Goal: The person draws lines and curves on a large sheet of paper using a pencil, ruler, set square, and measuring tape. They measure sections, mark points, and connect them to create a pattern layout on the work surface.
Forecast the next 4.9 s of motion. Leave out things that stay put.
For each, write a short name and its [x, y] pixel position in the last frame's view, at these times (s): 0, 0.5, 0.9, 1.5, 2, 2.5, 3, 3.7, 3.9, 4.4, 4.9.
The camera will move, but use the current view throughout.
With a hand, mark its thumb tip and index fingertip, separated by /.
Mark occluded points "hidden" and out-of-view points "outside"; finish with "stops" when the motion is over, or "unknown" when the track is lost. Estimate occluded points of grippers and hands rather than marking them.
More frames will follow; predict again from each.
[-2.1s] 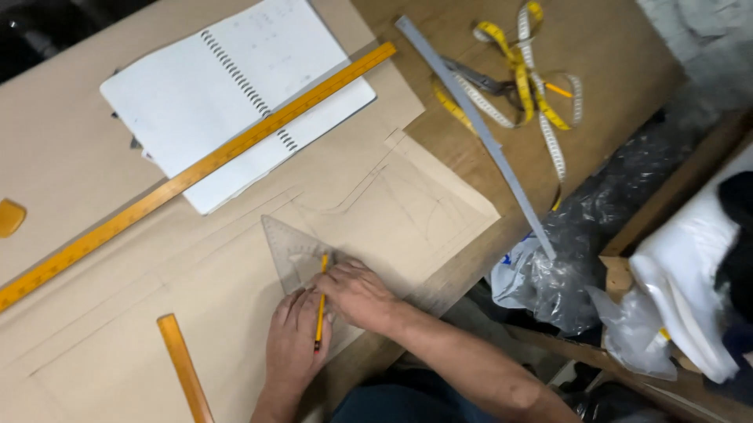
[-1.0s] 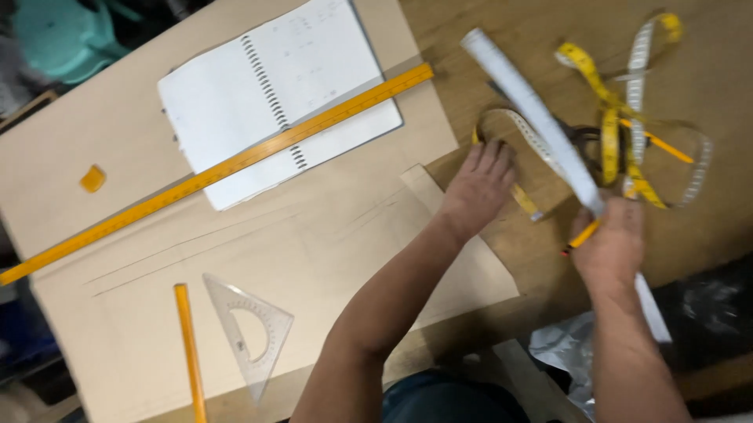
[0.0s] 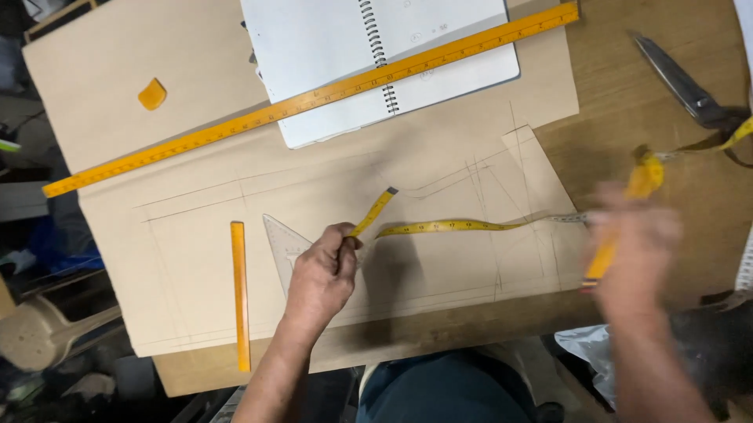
yellow pencil with red eraser: [604, 255] [533, 250] [545, 158] [621, 129] stops
yellow and white measuring tape: [494, 226] [466, 258] [496, 241] [501, 227] [500, 226] [498, 228] [492, 230] [461, 231] [455, 229] [417, 223] [389, 198]
left hand: [351, 245]/[359, 234] [404, 209]/[400, 201] [453, 202]/[446, 188] [447, 204]/[450, 186] [449, 185]/[448, 187] [454, 186]/[453, 186] [453, 185]/[451, 185] [392, 214]/[396, 208] [388, 210]/[393, 205] [386, 209]/[391, 207] [361, 190]/[365, 188]
right hand: [617, 208]/[609, 204] [510, 235]/[516, 217] [532, 179]/[548, 166] [484, 201]/[473, 194] [504, 178]/[506, 159] [506, 176]/[507, 158] [488, 173]/[484, 158] [477, 169]/[474, 172] [478, 171]/[474, 172] [420, 194]/[418, 194] [425, 199]/[423, 198]

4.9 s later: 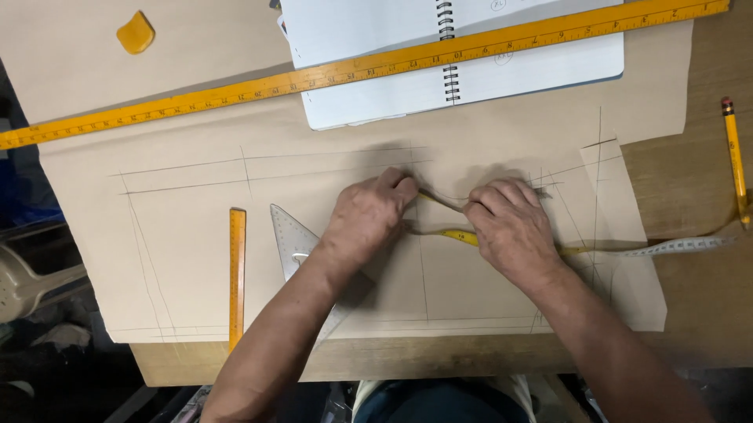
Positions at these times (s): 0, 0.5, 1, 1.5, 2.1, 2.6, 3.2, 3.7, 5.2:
yellow and white measuring tape: [465, 237] [554, 251] [530, 229] [536, 220] [543, 218] [624, 241] [655, 244] [640, 245] [554, 236]
left hand: [400, 195]/[405, 193] [403, 188]/[410, 188] [386, 188]/[386, 187] [391, 160]/[404, 163] [405, 162]/[412, 163] [569, 194]/[566, 194] [625, 161]/[634, 161] [615, 167]/[620, 166] [465, 203]/[466, 207]
right hand: [474, 213]/[471, 212] [448, 209]/[453, 197] [443, 201]/[444, 204] [439, 198]/[445, 205] [441, 202]/[446, 205] [642, 190]/[644, 182] [666, 164]/[671, 147] [636, 158]/[643, 159] [559, 186]/[555, 171]

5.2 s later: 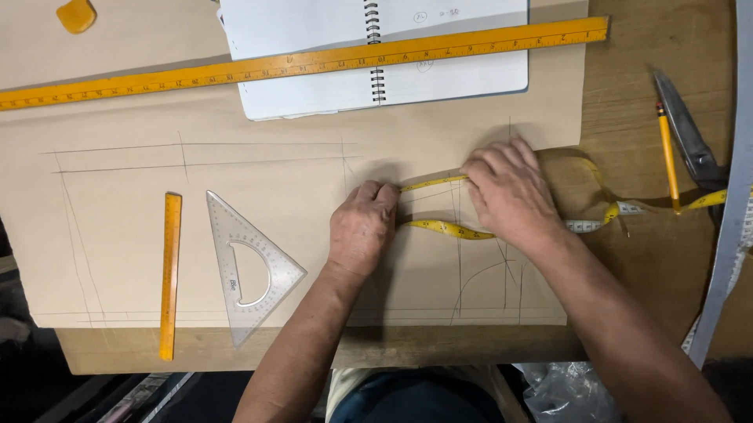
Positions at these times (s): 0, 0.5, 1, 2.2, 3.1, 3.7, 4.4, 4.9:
yellow and white measuring tape: [465, 231] [460, 229] [454, 229] [421, 204] [354, 240] [364, 198] [461, 227] [535, 283]
left hand: [388, 198]/[389, 201] [389, 197]/[388, 201] [381, 202]/[379, 205] [341, 197]/[345, 200] [299, 232]/[308, 228] [303, 145]/[307, 145] [315, 140]/[321, 125] [274, 323]/[254, 288]
right hand: [471, 185]/[467, 171] [468, 181]/[468, 181] [461, 186]/[457, 183] [451, 193]/[448, 174] [377, 193]/[384, 198] [382, 196]/[384, 197] [365, 213]/[379, 199] [433, 331]/[429, 307]

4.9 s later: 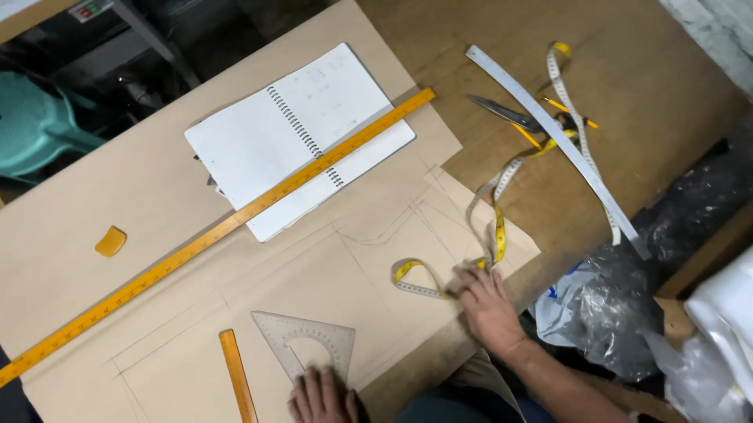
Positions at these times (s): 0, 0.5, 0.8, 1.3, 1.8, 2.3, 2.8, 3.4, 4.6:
yellow and white measuring tape: [499, 229] [565, 112] [617, 61] [564, 108] [556, 109] [548, 110] [541, 111] stops
clear plastic set square: [308, 349] [328, 339] [398, 306] [507, 205] [520, 188] stops
short orange ruler: [239, 378] [239, 378] [239, 378] [239, 378] [239, 378] [243, 399] [303, 383] [399, 309] [512, 188]
left hand: [355, 388]/[325, 365] [365, 385]/[339, 364] [433, 351]/[410, 326] [544, 260]/[529, 231] [392, 401]/[369, 386] outside outside [382, 372]/[378, 353] [452, 313]/[438, 284]
right hand: [467, 305]/[453, 290] [615, 127]/[620, 131] [677, 49]/[687, 53] [590, 108]/[594, 109] [517, 226]/[515, 197] [481, 286]/[490, 258] [465, 325]/[479, 296] [560, 249]/[563, 238] [583, 159]/[588, 148]

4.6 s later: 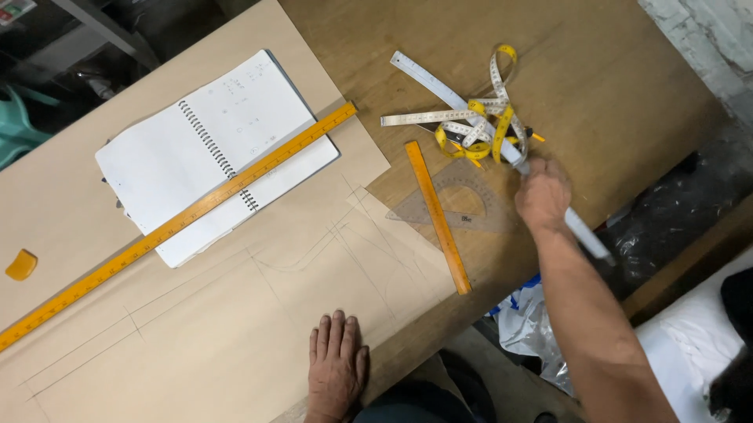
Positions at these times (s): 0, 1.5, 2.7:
yellow and white measuring tape: [482, 123] [453, 129] [411, 208]
large metal scissors: [465, 136] [436, 137] [366, 329]
left hand: [365, 349]/[352, 318] [362, 340]/[352, 310] [348, 375]/[341, 374]
right hand: [529, 180]/[535, 168] [437, 101]/[429, 128] [419, 232]/[436, 197]

